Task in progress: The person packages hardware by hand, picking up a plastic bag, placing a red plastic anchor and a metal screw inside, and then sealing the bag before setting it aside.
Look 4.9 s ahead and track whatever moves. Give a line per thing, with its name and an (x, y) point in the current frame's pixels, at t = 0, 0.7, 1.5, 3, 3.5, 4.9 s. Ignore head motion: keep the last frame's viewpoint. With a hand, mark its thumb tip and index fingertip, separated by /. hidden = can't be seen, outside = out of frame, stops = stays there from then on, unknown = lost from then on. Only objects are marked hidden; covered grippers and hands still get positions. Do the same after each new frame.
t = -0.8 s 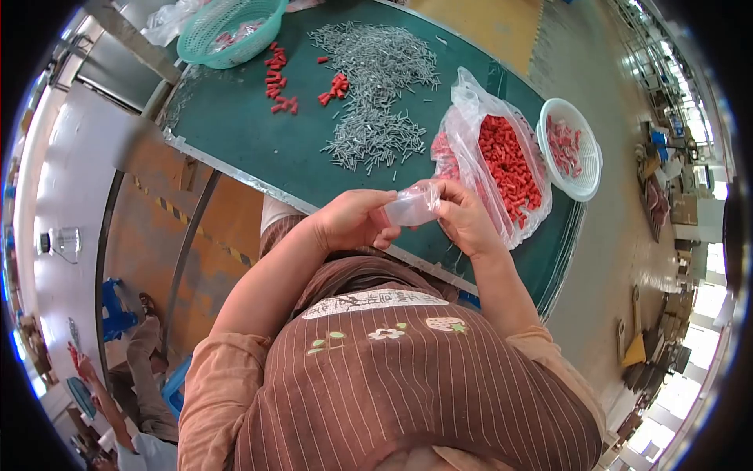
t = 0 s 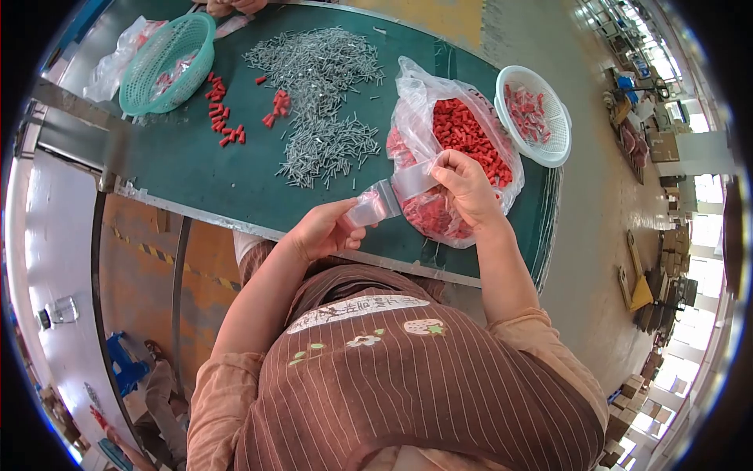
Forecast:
small clear plastic bag: (413, 180) (374, 194) (368, 189) (339, 199) hidden (361, 204)
stack of small clear plastic bags: (372, 206) (370, 216) (364, 209) (347, 239) (347, 236) (355, 219)
left hand: (354, 196)/(372, 211) (366, 169)/(392, 181) (354, 188)/(357, 190) (336, 211)/(330, 210) (341, 211)/(344, 217) (348, 202)/(352, 204)
right hand: (434, 170)/(434, 169) (381, 191)/(382, 190) (384, 172)/(383, 183) (339, 202)/(334, 169) (342, 201)/(333, 190) (361, 197)/(361, 195)

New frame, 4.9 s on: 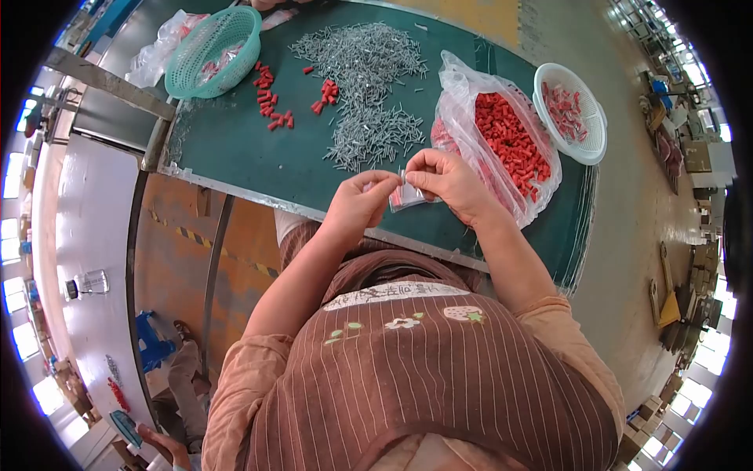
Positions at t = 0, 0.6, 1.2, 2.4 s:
left hand: (396, 183)/(399, 186) (401, 185)/(397, 189) (404, 196)/(399, 192) (414, 201)/(410, 200)
right hand: (409, 179)/(408, 177) (413, 182)/(420, 175) (410, 194)/(414, 191) (421, 198)/(420, 194)

